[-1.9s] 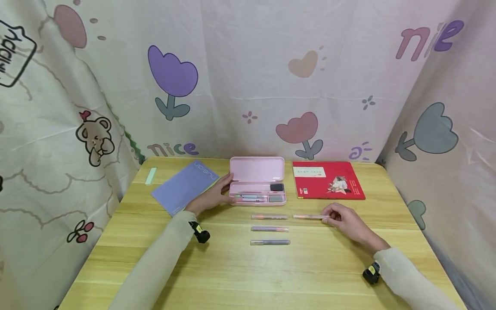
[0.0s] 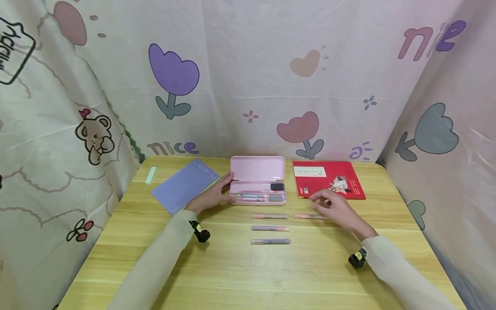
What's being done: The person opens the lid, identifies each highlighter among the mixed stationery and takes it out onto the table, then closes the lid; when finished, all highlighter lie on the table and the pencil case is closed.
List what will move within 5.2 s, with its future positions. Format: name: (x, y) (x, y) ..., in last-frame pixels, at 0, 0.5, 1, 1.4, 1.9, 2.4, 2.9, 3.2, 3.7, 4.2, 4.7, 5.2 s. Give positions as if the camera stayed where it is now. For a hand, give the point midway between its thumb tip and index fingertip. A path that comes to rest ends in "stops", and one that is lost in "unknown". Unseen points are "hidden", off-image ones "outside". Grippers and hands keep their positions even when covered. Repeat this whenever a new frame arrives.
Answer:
white and pink highlighter: (251, 199) (251, 199) (251, 199) (250, 200) (250, 199) (250, 198) (264, 192) (289, 194) (315, 218) (314, 229) stops
right hand: (307, 205) (267, 201) (257, 204) (256, 204) (256, 204) (256, 203) (270, 195) (297, 198) (324, 221) (323, 233) stops

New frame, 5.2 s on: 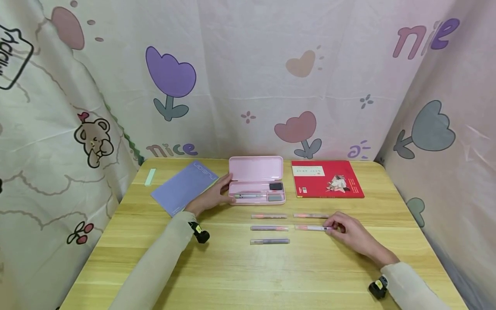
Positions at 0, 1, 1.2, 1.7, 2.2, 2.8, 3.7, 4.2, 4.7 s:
pale green highlighter: (249, 195) (249, 195) (249, 195) (249, 195) (249, 195) (250, 200) (284, 197) (309, 221) (313, 240)
right hand: (322, 232) (321, 223) (314, 211) (276, 197) (258, 202) (255, 204) (292, 202) (319, 226) (325, 243)

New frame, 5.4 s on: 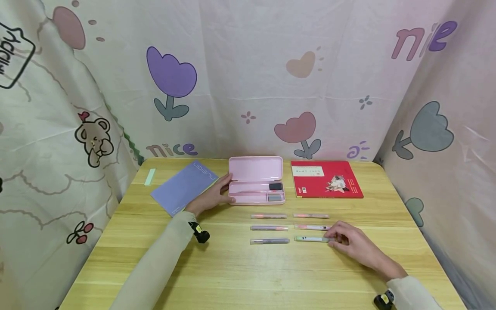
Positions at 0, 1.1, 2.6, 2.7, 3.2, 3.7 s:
pink pencil case: (256, 181) (256, 181) (256, 182) (256, 183) (256, 191) (257, 192)
right hand: (324, 243) (319, 211) (275, 170) (274, 170) (272, 187) (271, 194)

